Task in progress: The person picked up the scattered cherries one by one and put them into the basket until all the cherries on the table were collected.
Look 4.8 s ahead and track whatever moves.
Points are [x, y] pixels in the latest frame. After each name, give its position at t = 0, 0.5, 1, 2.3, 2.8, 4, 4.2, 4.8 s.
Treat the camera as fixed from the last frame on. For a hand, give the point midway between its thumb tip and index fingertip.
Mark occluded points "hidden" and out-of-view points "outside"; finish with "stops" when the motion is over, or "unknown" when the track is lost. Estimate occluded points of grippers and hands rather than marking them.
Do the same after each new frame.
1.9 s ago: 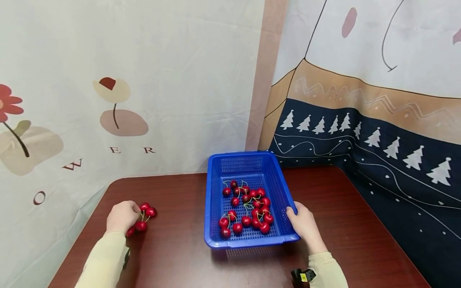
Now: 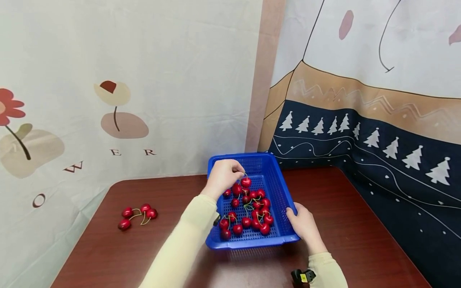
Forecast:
pair of red cherries: [242, 185] [251, 196] [247, 202] [243, 209] stops
left hand: [237, 174] [248, 184] [243, 193] [246, 185] [232, 170] [178, 187] [171, 195] [147, 206]

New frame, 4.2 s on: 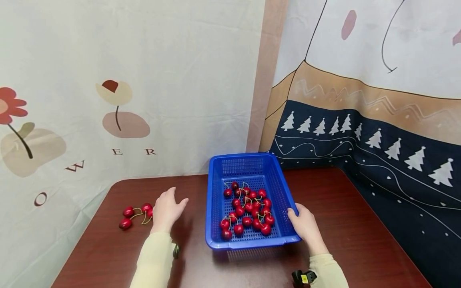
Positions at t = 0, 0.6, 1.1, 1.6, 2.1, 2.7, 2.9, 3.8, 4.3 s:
pair of red cherries: [148, 210] [148, 210] [148, 210] [148, 210] [150, 211] [150, 204] [156, 193] [200, 154] [225, 152]
left hand: [172, 194] [148, 206] [136, 215] [135, 219] [135, 218] [136, 211] [143, 199] [185, 158] [210, 155]

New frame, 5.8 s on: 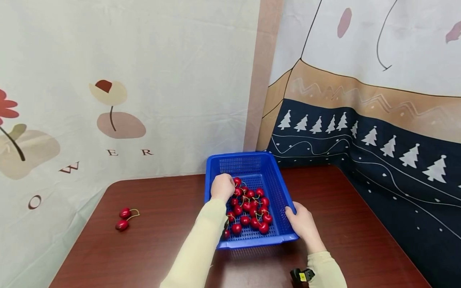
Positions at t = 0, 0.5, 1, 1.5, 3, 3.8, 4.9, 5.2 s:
pair of red cherries: [124, 219] [124, 219] [124, 219] [124, 219] [124, 219] hidden [117, 230] [119, 231]
left hand: [224, 187] [225, 190] [229, 184] [226, 169] [167, 191] [139, 214] stops

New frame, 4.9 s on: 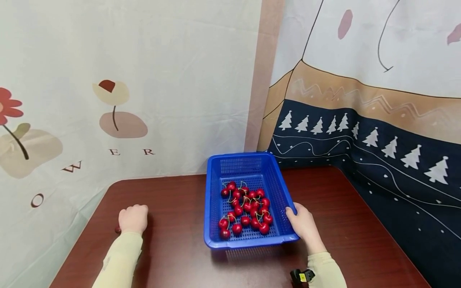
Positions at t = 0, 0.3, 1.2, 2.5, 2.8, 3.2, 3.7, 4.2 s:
pair of red cherries: [119, 229] [120, 229] hidden [204, 186] [218, 190] [221, 201] [221, 205] [222, 208]
left hand: [135, 216] [138, 216] [139, 214] [194, 177] [209, 182] [217, 194] [216, 197] [215, 200]

